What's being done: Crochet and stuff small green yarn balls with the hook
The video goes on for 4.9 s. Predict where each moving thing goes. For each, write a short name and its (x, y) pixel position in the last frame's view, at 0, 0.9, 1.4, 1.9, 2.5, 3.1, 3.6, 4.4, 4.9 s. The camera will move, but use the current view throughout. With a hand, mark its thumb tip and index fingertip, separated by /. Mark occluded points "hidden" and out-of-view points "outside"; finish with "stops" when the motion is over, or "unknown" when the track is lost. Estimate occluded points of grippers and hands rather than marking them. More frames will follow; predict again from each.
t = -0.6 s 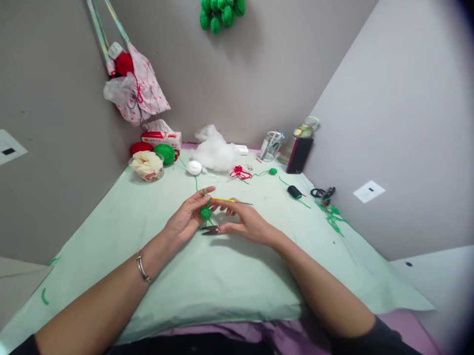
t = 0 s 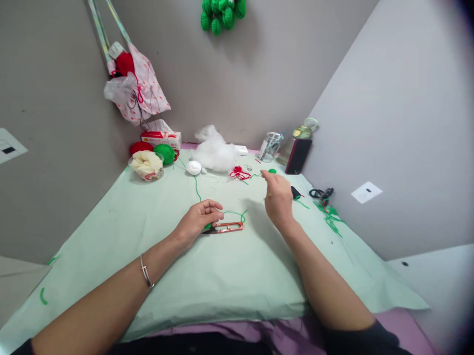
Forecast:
yellow-handled crochet hook: (231, 207) (243, 216) (259, 198) (257, 200) (255, 202) (268, 194) (295, 182) (306, 185) (313, 187)
small crocheted green ball: (207, 227) (210, 217) (219, 208) (217, 206) (215, 206) (215, 202) (279, 191) (285, 185) (285, 185)
left hand: (229, 213)/(223, 211) (222, 220)/(220, 223) (223, 203)/(228, 205) (220, 201)/(222, 204) (221, 203)/(222, 203) (216, 198)/(218, 205) stops
right hand: (265, 182)/(254, 172) (226, 219)/(227, 225) (238, 196)/(239, 202) (236, 198)/(237, 204) (235, 200)/(236, 207) (250, 195)/(250, 202) (275, 175)/(274, 180) (239, 185)/(241, 180) (297, 187)/(297, 190)

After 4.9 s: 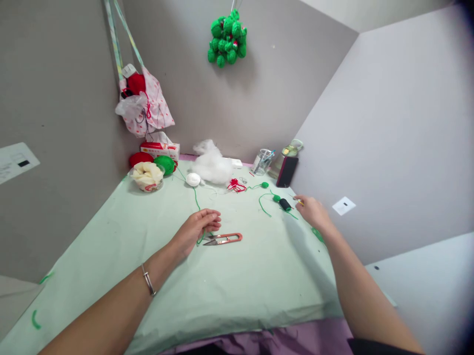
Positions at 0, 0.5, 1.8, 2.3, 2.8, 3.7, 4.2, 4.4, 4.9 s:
yellow-handled crochet hook: (302, 201) (230, 215) (241, 207) (236, 210) (234, 212) (232, 214) (248, 213) (244, 208) (243, 207)
green yarn loop and starting stitches: hidden (203, 227) (213, 215) (217, 213) (220, 213) (217, 216) (218, 216) (219, 215) (216, 210)
left hand: (220, 214)/(220, 215) (203, 200)/(212, 201) (212, 208)/(215, 207) (216, 211)/(216, 210) (220, 214)/(220, 212) (219, 215)/(217, 219) (219, 213)/(215, 216) (218, 212)/(217, 214) (218, 210)/(217, 212)
right hand: (289, 201)/(289, 203) (218, 220)/(214, 214) (226, 208)/(227, 215) (221, 213)/(220, 217) (220, 216)/(222, 219) (219, 217)/(219, 221) (247, 191)/(232, 204) (251, 192)/(236, 197) (237, 204)/(235, 208)

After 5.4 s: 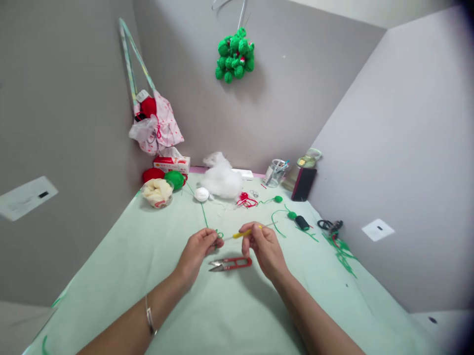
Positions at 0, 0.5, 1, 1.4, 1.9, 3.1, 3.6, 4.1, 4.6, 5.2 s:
yellow-handled crochet hook: (246, 233) (254, 221) (259, 226) (266, 276) (281, 280) (282, 296) (296, 286) (302, 304) (319, 309) (308, 314)
green yarn loop and starting stitches: (220, 236) (223, 238) (223, 233) (234, 245) (239, 272) (250, 292) (268, 291) (268, 318) (270, 293) (263, 291)
left hand: (221, 231)/(218, 237) (223, 233)/(220, 241) (220, 229)/(219, 235) (231, 240)/(228, 248) (238, 268)/(239, 276) (250, 290)/(253, 302) (226, 261)/(225, 268) (218, 225)/(248, 251) (269, 288)/(274, 269) (270, 291)/(260, 255)
right hand: (250, 222)/(237, 235) (254, 212)/(245, 221) (245, 228)/(239, 226) (249, 261)/(236, 245) (261, 277)/(246, 273) (269, 291)/(257, 289) (288, 279)/(276, 279) (294, 304)/(280, 307) (298, 300)/(285, 296) (275, 299)/(267, 289)

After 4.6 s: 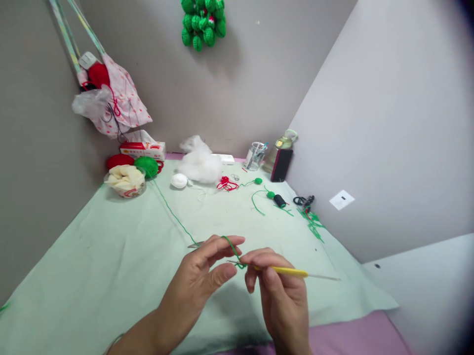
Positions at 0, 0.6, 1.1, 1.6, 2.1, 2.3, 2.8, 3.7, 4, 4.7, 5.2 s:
yellow-handled crochet hook: (284, 270) (275, 277) (266, 279) (270, 265) (280, 256) (268, 280) (277, 264) (277, 265) (272, 277) (259, 312) (281, 257)
green yarn loop and starting stitches: (241, 264) (235, 263) (233, 262) (235, 261) (230, 257) (236, 264) (239, 264) stops
left hand: (238, 259)/(246, 242) (242, 262)/(235, 231) (238, 257)/(232, 228) (238, 256)/(236, 233) (234, 254)/(239, 240) (239, 257)/(232, 230) (244, 263)/(243, 239) (239, 259)/(239, 241) outside/(328, 308) (241, 255)/(241, 239) (241, 257)/(243, 240)
right hand: (266, 266)/(254, 265) (247, 269)/(237, 261) (247, 264)/(237, 257) (252, 259)/(242, 253) (262, 252)/(252, 251) (243, 264)/(236, 257) (256, 256)/(248, 255) (260, 261)/(249, 261) unknown

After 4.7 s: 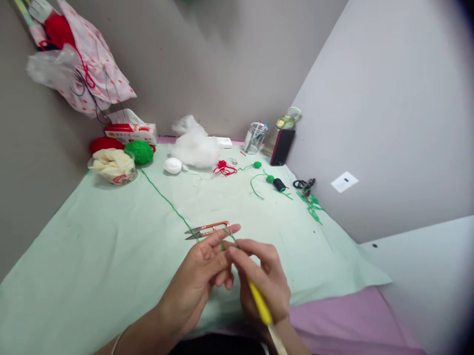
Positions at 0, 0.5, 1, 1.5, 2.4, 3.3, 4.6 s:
yellow-handled crochet hook: (258, 298) (282, 242) (265, 290) (252, 291) (257, 288) (268, 249) (276, 244)
green yarn loop and starting stitches: (238, 250) (238, 249) (233, 246) (233, 242) (231, 243) (232, 245) (219, 238)
left hand: (239, 241)/(239, 224) (239, 242)/(241, 225) (235, 242)/(238, 226) (237, 241)/(238, 226) (235, 241)/(237, 224) (233, 243)/(235, 225) (221, 236)/(226, 227)
right hand: (243, 258)/(236, 248) (261, 242)/(249, 244) (245, 258)/(232, 249) (239, 258)/(229, 247) (242, 257)/(229, 250) (250, 240)/(240, 239) (250, 240)/(238, 237)

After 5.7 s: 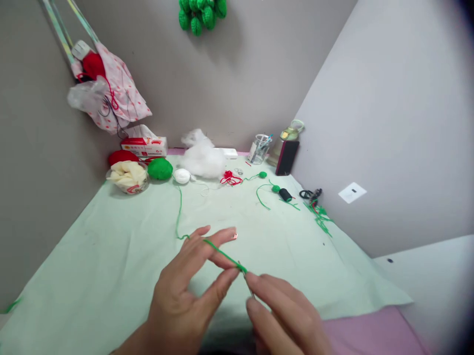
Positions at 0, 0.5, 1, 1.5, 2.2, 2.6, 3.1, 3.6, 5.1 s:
yellow-handled crochet hook: (253, 298) (285, 264) (295, 268) (289, 268) (261, 299) (273, 257) (266, 265) (260, 255) (264, 278)
green yarn loop and starting stitches: (241, 268) (235, 261) (229, 252) (235, 262) (234, 254) (239, 261) (237, 265) (243, 264) (236, 264)
left hand: (236, 263)/(233, 238) (233, 254)/(235, 230) (231, 246)/(237, 236) (235, 253)/(235, 235) (240, 251)/(240, 236) (241, 256)/(242, 238) (237, 260)/(240, 243) (239, 267)/(243, 250) (236, 263)/(237, 241)
right hand: (251, 316)/(243, 300) (262, 259)/(248, 259) (266, 258)/(255, 253) (261, 263)/(248, 256) (242, 270)/(232, 257) (254, 251)/(245, 250) (236, 262)/(240, 261) (243, 253)/(246, 253) (236, 265)/(239, 266)

